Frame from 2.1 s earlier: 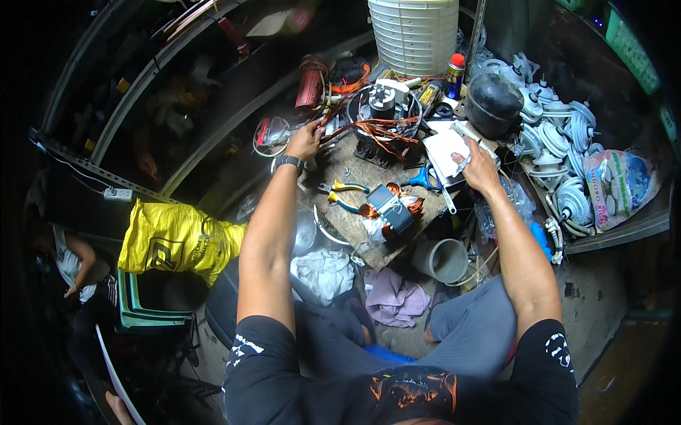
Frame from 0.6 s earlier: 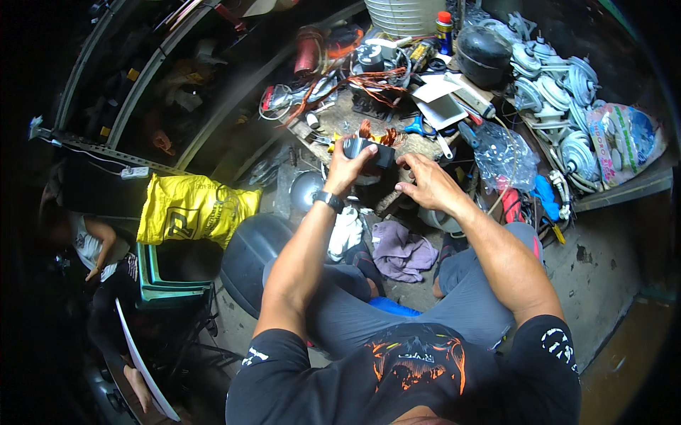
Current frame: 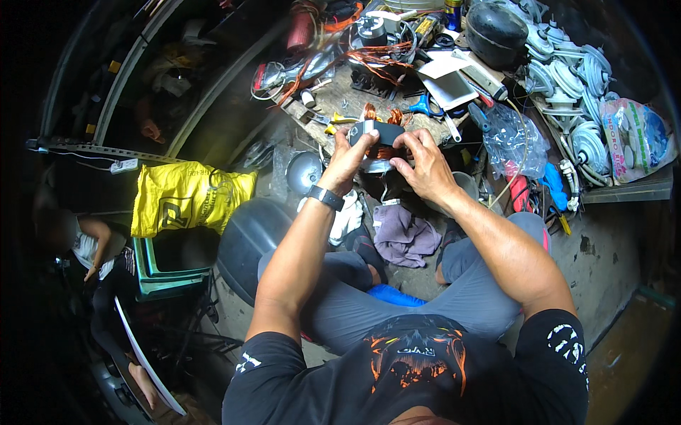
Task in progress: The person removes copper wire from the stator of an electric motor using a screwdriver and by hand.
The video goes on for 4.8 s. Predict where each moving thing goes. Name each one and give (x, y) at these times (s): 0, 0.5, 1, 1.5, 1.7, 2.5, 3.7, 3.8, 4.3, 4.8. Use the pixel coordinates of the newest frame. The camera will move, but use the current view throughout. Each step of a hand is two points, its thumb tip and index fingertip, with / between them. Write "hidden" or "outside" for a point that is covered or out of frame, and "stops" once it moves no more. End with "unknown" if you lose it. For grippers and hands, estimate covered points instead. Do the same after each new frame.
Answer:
motor stator with copper windings: (380, 137) (385, 138) (386, 139) (392, 138) (391, 135) (391, 127) (369, 130) (373, 130) (387, 127) (387, 126)
yellow and blue handled pliers: (337, 122) (337, 122) (337, 122) (337, 122) (337, 122) (337, 122) (331, 127) (369, 142) (430, 168) (417, 166)
left hand: (372, 134)/(350, 129) (373, 140)/(355, 127) (381, 151)/(351, 130) (409, 172)/(360, 147) (407, 168)/(370, 142) (379, 154)/(355, 122) (333, 144)/(318, 118) (371, 154)/(358, 123) (379, 136)/(370, 105) (381, 137)/(374, 104)
right hand: (397, 161)/(401, 145) (401, 162)/(400, 127) (402, 163)/(403, 132) (412, 151)/(416, 118) (419, 148)/(419, 119) (449, 129)/(450, 119) (393, 113)/(378, 131) (381, 141)/(369, 146) (440, 181)/(448, 166) (424, 178)/(436, 166)

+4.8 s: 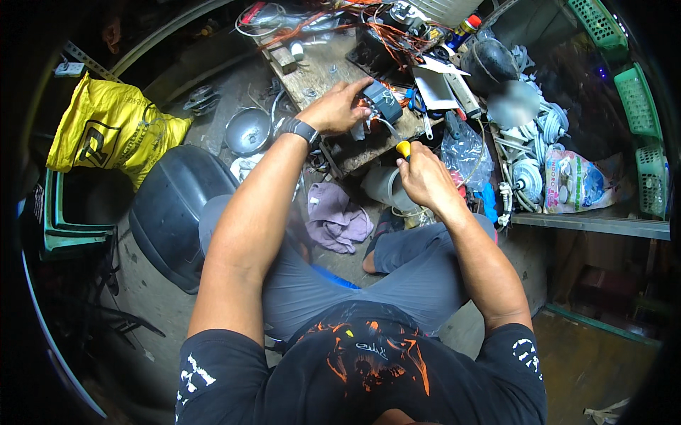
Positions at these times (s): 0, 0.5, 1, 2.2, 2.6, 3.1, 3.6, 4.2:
yellow and blue handled pliers: (402, 148) (399, 150) (403, 154) (402, 143) (402, 144) (402, 142) (395, 148) (366, 165)
left hand: (367, 111)/(371, 79) (367, 110)/(369, 78) (362, 113)/(364, 80) (363, 117)/(368, 86) (364, 118)/(367, 85) (363, 115)/(364, 84) (377, 120)/(359, 76) (387, 126)/(370, 79)
right hand: (403, 160)/(414, 153) (399, 162)/(408, 157) (399, 173)/(412, 160) (412, 168)/(413, 150) (412, 170)/(411, 152) (410, 163)/(408, 148) (400, 169)/(400, 147) (374, 171)/(369, 154)

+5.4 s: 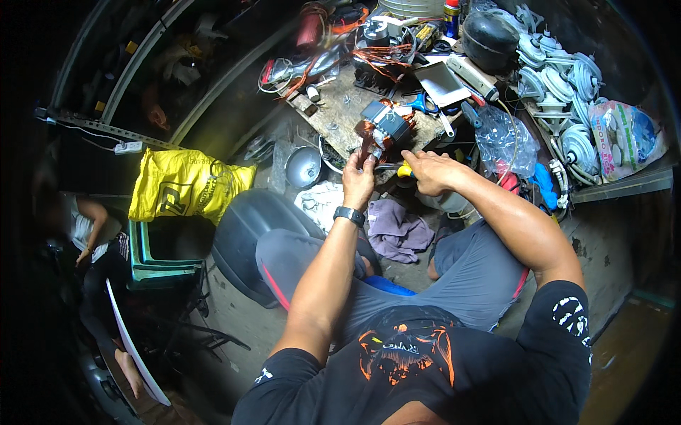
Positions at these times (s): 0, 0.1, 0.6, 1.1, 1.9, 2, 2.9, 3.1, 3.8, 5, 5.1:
motor stator with copper windings: (386, 123) (386, 122) (386, 122) (386, 123) (369, 127) (370, 121) (377, 135) (376, 135) (392, 117) (367, 125) (365, 126)
yellow and blue handled pliers: (404, 170) (413, 173) (430, 156) (442, 121) (434, 134) stops
bundle of copper wire: (366, 143) (368, 145) (369, 145) (368, 142) (352, 141) (350, 138) (341, 90) (351, 87) (391, 76) (347, 99) (333, 103)
left hand: (371, 156)/(370, 154) (381, 158)/(373, 155) (376, 154)/(375, 152) (367, 149)/(374, 151) (353, 147)/(362, 150) (349, 146)/(360, 149) (335, 85)/(346, 90) (346, 80)/(358, 83) (415, 134)/(383, 104) (364, 144)/(348, 113) (362, 145)/(349, 114)
right hand: (425, 182)/(408, 150) (435, 186)/(417, 155) (448, 171)/(430, 143) (440, 138)/(441, 115) (370, 144)/(355, 125) (371, 137)/(359, 121) (375, 96)/(376, 94) (367, 112)/(368, 97) (395, 81)/(394, 92) (340, 112)/(346, 114) (329, 117)/(337, 118)

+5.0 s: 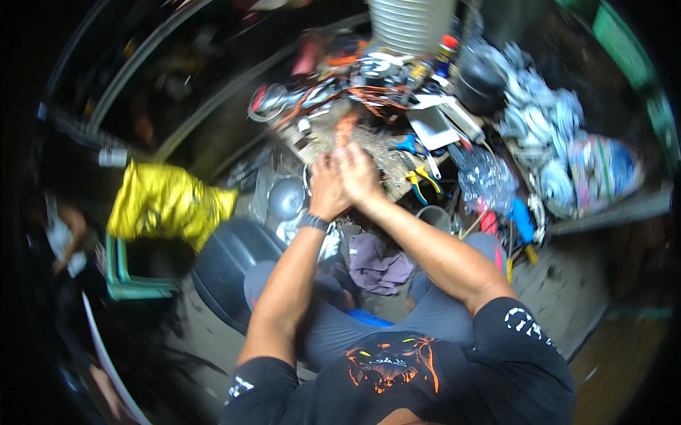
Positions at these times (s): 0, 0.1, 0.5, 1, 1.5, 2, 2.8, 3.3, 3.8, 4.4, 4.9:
bundle of copper wire: (345, 138) (331, 142) (305, 158) (415, 93) (387, 118) (386, 165) (439, 245) (403, 189) (423, 231) (377, 181) (406, 205)
left hand: (354, 182)/(342, 151) (353, 184)/(343, 152) (380, 183)/(364, 149) (366, 194)/(354, 143) (392, 160)/(386, 142) (378, 171)/(384, 188) (414, 233)/(420, 224) (395, 191)/(403, 208) (408, 237)/(404, 229) (371, 202)/(389, 205) (402, 227)/(407, 237)
right hand: (337, 152)/(342, 153) (327, 156)/(333, 157) (314, 172)/(317, 166) (424, 112)/(412, 120) (404, 115)/(391, 125) (430, 144)/(432, 109) (439, 228)/(435, 251) (440, 228)/(414, 208) (431, 225)/(443, 233) (416, 183)/(413, 159) (417, 182)/(410, 173)

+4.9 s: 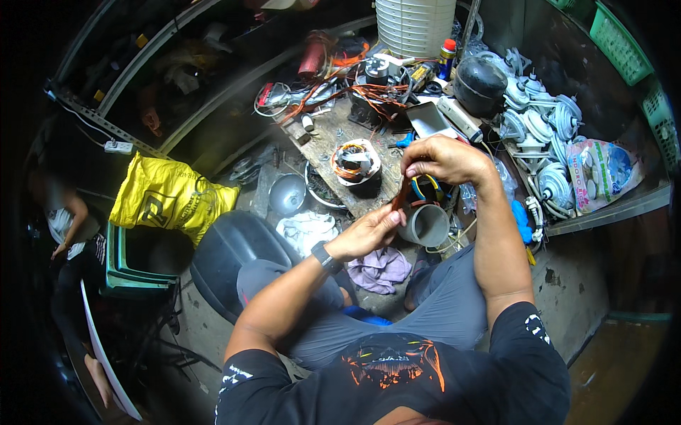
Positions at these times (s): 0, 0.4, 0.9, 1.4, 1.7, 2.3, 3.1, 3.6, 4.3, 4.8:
bundle of copper wire: (402, 195) (360, 171) (368, 169) (369, 165) (356, 170) (364, 166) (366, 165) (369, 169) stops
left hand: (399, 217)/(403, 229) (361, 173)/(373, 176) (376, 181)/(380, 177) (373, 171)/(379, 170) (354, 161)/(366, 162) (367, 169)/(370, 169) (369, 168)/(374, 169) (373, 168)/(378, 167) (363, 158)/(369, 157) (369, 162)/(379, 165)
right hand: (412, 172)/(406, 165) (389, 172)/(382, 166) (372, 155)/(375, 153) (372, 157)/(374, 156) (380, 148)/(380, 147) (369, 157)/(372, 156) (374, 156)/(377, 159) (372, 154)/(375, 156) (378, 147)/(378, 144) (373, 151)/(375, 154)

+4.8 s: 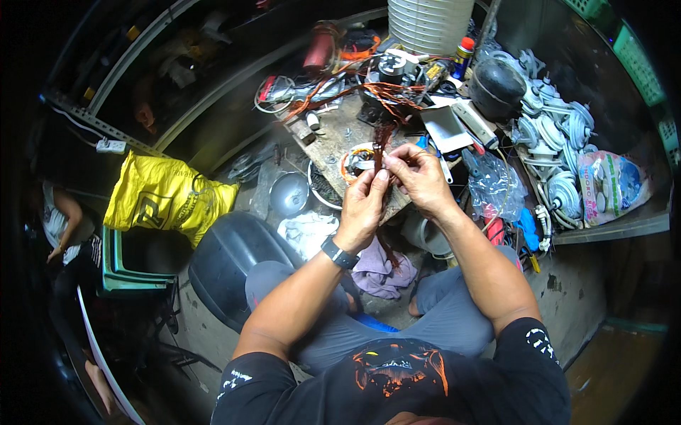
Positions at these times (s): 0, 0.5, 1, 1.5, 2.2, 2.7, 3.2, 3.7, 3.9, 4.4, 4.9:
bundle of copper wire: (379, 183) (374, 187) (370, 191) (376, 193) (360, 188) (372, 195) (374, 194) (373, 195) (370, 195) (365, 191) (363, 189)
left hand: (383, 172)/(393, 174) (376, 172)/(386, 172) (367, 166)/(382, 166) (381, 173)/(392, 173) (347, 156)/(360, 156) (376, 175)/(383, 179) (380, 176)/(387, 178) (380, 173)/(386, 175) (380, 172)/(383, 174) (375, 169)/(376, 172) (373, 167)/(374, 171)
right hand: (388, 159)/(388, 161) (388, 163)/(391, 165) (388, 160)/(388, 159) (389, 160)/(389, 160) (392, 170)/(395, 175) (387, 161)/(387, 158) (388, 162)/(388, 162) (387, 161)/(388, 162) (387, 162)/(389, 163) (382, 171)/(386, 167) (383, 172)/(387, 170)

